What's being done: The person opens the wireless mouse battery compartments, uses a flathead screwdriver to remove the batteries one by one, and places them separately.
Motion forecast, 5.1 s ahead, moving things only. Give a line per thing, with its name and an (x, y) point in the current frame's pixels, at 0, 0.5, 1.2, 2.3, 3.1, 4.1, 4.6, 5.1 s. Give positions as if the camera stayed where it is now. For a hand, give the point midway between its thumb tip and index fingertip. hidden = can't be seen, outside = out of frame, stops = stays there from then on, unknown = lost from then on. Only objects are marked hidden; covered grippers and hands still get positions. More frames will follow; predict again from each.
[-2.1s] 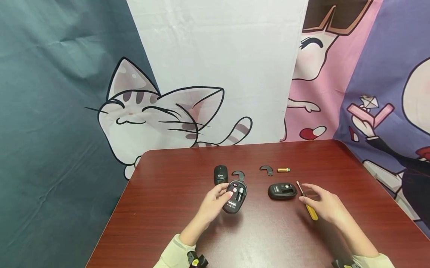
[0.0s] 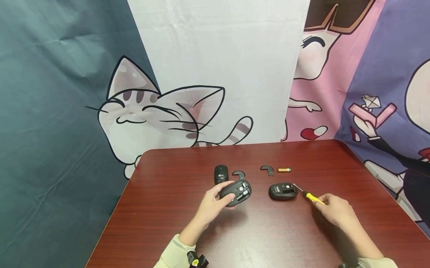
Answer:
yellow-handled screwdriver: (310, 197) (326, 181) (311, 179) (287, 191) (282, 194) (284, 192) (285, 189) (290, 184)
black wireless mouse: (236, 194) (239, 194) (243, 194) (250, 193) (249, 193) (246, 195) stops
black and white battery: (243, 195) (245, 197) (249, 197) (256, 196) (256, 195) (251, 199) stops
left hand: (235, 190) (236, 191) (240, 191) (246, 190) (247, 190) (243, 191) stops
right hand: (319, 202) (330, 180) (323, 174) (293, 190) (286, 192) (296, 189) (297, 185) (303, 181)

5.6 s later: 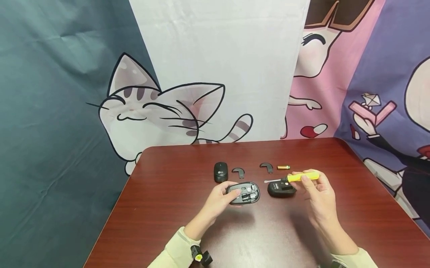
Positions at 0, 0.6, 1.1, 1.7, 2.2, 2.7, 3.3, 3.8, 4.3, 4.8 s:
yellow-handled screwdriver: (292, 178) (299, 180) (303, 176) (308, 184) (309, 190) stops
right hand: (304, 176) (304, 177) (311, 181) (315, 190) (313, 196) (308, 197) (275, 193) (262, 199) (258, 201) (258, 202)

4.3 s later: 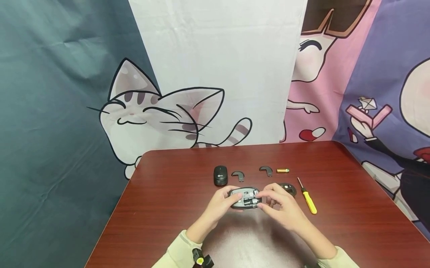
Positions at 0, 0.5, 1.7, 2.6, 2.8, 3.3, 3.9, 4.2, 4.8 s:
black and white battery: (251, 201) (252, 202) (255, 189) (252, 176) stops
right hand: (258, 203) (258, 204) (262, 190) (258, 176) (257, 175) stops

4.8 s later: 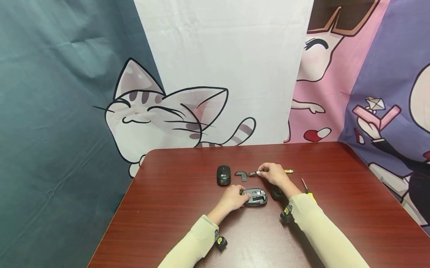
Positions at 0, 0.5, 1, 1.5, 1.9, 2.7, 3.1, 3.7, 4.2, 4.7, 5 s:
left hand: (248, 194) (247, 193) (242, 187) (226, 174) (220, 177) (221, 177) (220, 178) (219, 173) (221, 167) (223, 171) (225, 175)
right hand: (259, 173) (259, 174) (258, 170) (245, 165) (233, 173) (225, 177) (225, 177) (225, 172) (225, 168) (228, 172) (230, 175)

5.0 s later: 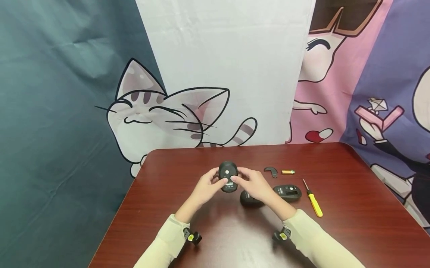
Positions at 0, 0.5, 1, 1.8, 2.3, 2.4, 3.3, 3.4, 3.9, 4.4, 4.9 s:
black wireless mouse: (228, 176) (232, 185) (231, 190) (232, 193) (233, 195) (233, 195) (238, 200) (240, 201) (248, 206) (254, 207) (257, 207)
black battery cover: (228, 167) (234, 174) (235, 178) (236, 182) (237, 183) (237, 183) (242, 188) (244, 189) (249, 194) (255, 195) (258, 195)
left hand: (226, 175) (230, 183) (230, 186) (230, 190) (230, 193) (230, 193) (238, 193) (241, 195) (249, 197) (253, 196) (255, 195)
right hand: (232, 175) (239, 183) (264, 184) (303, 189) (313, 194) (313, 195) (311, 199) (309, 199) (293, 196) (273, 198) (264, 201)

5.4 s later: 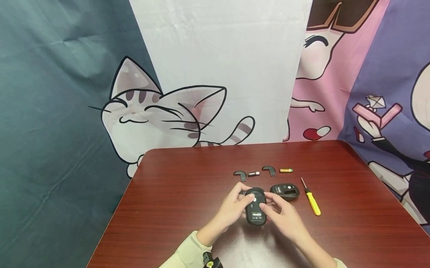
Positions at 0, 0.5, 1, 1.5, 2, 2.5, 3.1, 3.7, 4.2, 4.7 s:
black wireless mouse: (256, 206) (255, 207) (252, 207) (245, 205) (237, 205) (228, 205) (226, 208) (223, 208) (220, 206) (221, 201)
black battery cover: (257, 194) (257, 193) (253, 192) (246, 184) (234, 171) (223, 167) (219, 172) (215, 174) (211, 175) (211, 176)
left hand: (254, 195) (253, 196) (250, 200) (243, 198) (234, 199) (226, 199) (225, 202) (223, 202) (219, 200) (221, 192)
right hand: (260, 200) (259, 201) (258, 196) (251, 188) (238, 173) (227, 168) (221, 173) (218, 176) stops

